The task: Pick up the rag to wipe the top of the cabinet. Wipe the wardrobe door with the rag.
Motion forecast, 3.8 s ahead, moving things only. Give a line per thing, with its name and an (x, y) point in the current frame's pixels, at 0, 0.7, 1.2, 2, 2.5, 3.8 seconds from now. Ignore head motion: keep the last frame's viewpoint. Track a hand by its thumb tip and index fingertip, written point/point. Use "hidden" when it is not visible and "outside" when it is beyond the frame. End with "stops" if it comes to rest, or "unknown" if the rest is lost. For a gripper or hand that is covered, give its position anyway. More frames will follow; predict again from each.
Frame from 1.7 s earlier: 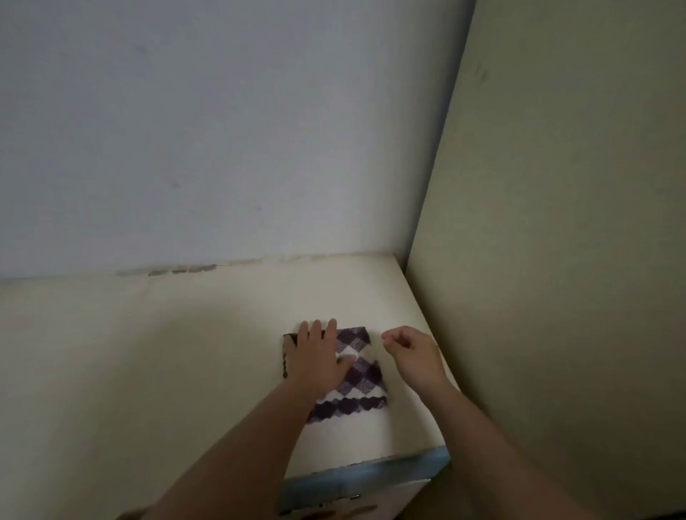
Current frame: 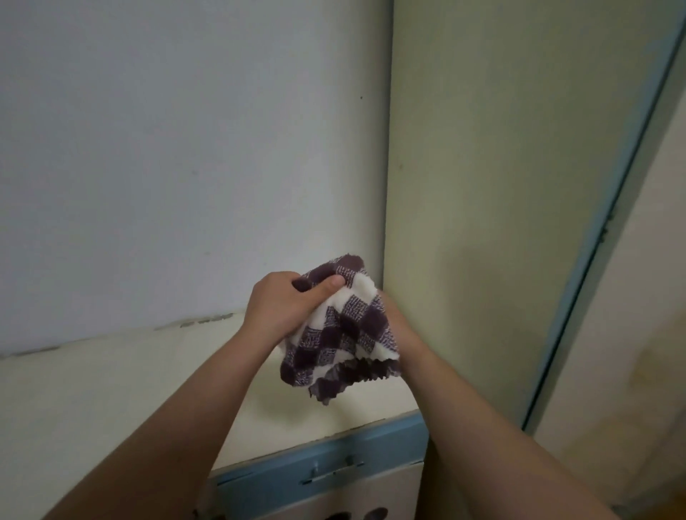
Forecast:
purple and white checkered rag: (339, 328) outside outside outside outside outside
left hand: (343, 275)/(300, 302) (605, 312)/(623, 330) outside outside/(655, 208) outside/(669, 173) unknown
right hand: (343, 291)/(334, 295) outside outside outside outside unknown

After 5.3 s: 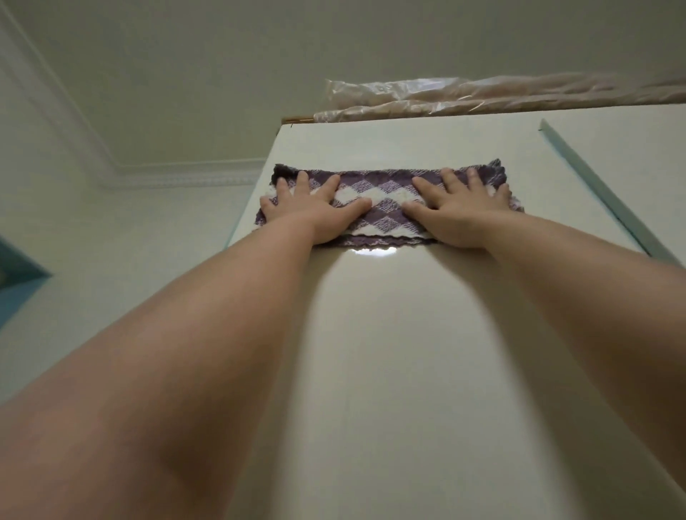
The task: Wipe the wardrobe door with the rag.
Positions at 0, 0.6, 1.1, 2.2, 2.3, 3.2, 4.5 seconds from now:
purple and white checkered rag: (386, 206) (364, 277) (334, 398) (569, 446) (590, 506) (404, 433) hidden
left hand: (372, 200)/(337, 174) (342, 277)/(303, 230) (307, 412)/(267, 315) (607, 454)/(465, 326) outside/(470, 365) (416, 453)/(335, 329) unknown
right hand: (402, 202)/(413, 175) (380, 282)/(398, 236) (360, 405)/(378, 321) (627, 462)/(605, 358) outside/(626, 401) (430, 448)/(457, 357) outside

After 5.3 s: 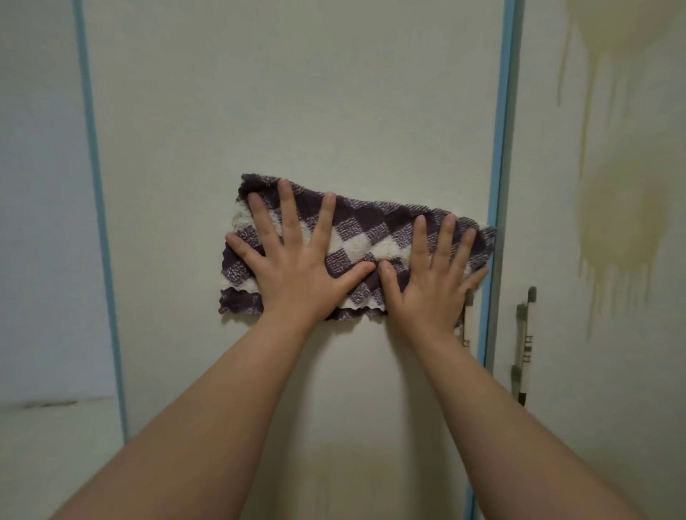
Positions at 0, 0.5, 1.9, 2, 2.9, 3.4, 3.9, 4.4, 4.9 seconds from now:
purple and white checkered rag: (356, 255) (324, 315) (240, 278) (243, 294) (271, 488) (358, 445) (367, 460) (238, 483) outside
left hand: (374, 259)/(324, 189) (341, 322)/(290, 254) (234, 269)/(180, 211) (237, 288)/(186, 233) (273, 485)/(223, 434) (375, 446)/(338, 390) (373, 454)/(355, 407) (233, 487)/(214, 445) outside
right hand: (384, 258)/(424, 216) (350, 317)/(385, 273) (263, 268)/(288, 223) (264, 284)/(287, 239) (301, 483)/(309, 442) (397, 442)/(413, 402) (370, 446)/(414, 405) (237, 482)/(250, 424) outside/(143, 513)

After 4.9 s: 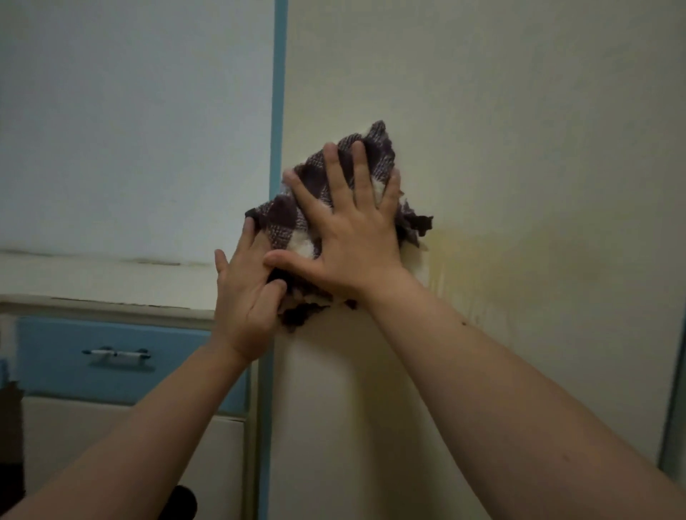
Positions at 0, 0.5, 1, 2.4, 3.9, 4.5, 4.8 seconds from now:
purple and white checkered rag: (334, 223) (356, 255) (607, 273) (316, 398) (510, 509) (319, 476) outside
left hand: (285, 275)/(282, 206) (354, 321)/(293, 264) (388, 334)/(350, 278) (316, 440)/(301, 366) (380, 448)/(353, 375) outside/(297, 478) outside/(294, 517)
right hand: (269, 251)/(293, 164) (321, 275)/(311, 217) (571, 261)/(600, 211) (284, 435)/(260, 382) (467, 518)/(475, 449) (282, 515)/(270, 457) outside/(267, 511)

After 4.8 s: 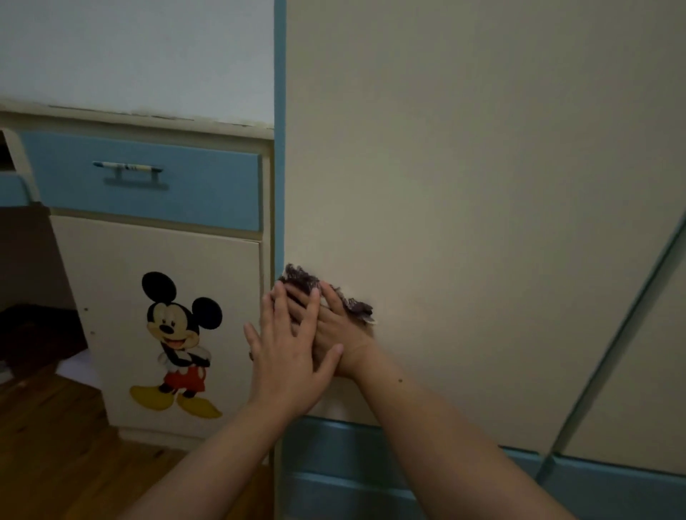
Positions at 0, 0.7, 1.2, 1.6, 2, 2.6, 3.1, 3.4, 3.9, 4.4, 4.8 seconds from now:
purple and white checkered rag: (324, 316) (528, 363) (537, 422) (490, 418) (375, 402) (314, 307) (455, 275) (563, 305) (428, 320) (489, 344) (595, 273)
left hand: (339, 338)/(307, 285) (383, 356)/(336, 294) (380, 363)/(341, 294) (375, 362)/(341, 294) (329, 367)/(308, 310) (314, 364)/(276, 304) (410, 323)/(397, 260) (416, 307)/(398, 244) (403, 315)/(390, 241) (433, 322)/(404, 253) (440, 290)/(391, 245)
right hand: (300, 340)/(282, 299) (493, 379)/(492, 329) (510, 466)/(513, 381) (466, 459)/(456, 381) (379, 425)/(344, 383) (297, 326)/(272, 296) (426, 283)/(421, 234) (522, 301)/(556, 247) (389, 345)/(390, 290) (464, 356)/(464, 306) (553, 259)/(603, 212)

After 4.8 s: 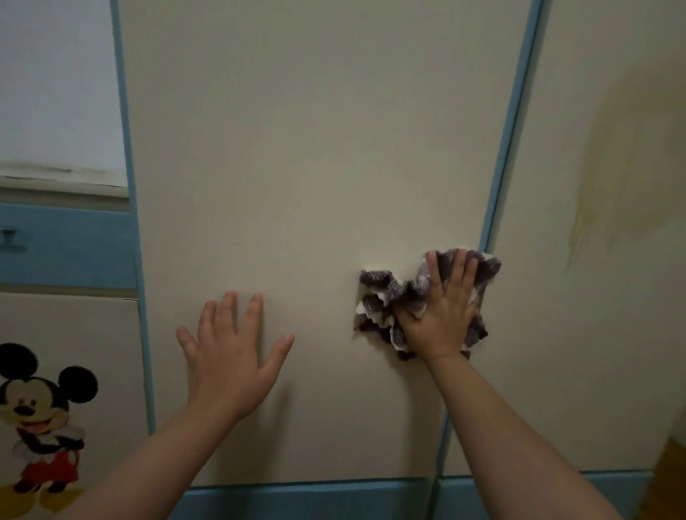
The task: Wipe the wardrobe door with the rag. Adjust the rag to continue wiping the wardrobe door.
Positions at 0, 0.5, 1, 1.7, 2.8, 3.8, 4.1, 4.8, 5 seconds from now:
purple and white checkered rag: (427, 303) (456, 100) outside outside outside outside outside outside outside
left hand: (291, 332)/(258, 292) (333, 205)/(313, 160) outside outside outside outside outside outside outside
right hand: (394, 295)/(429, 254) (418, 86)/(473, 30) (308, 31)/outside outside outside outside outside outside outside

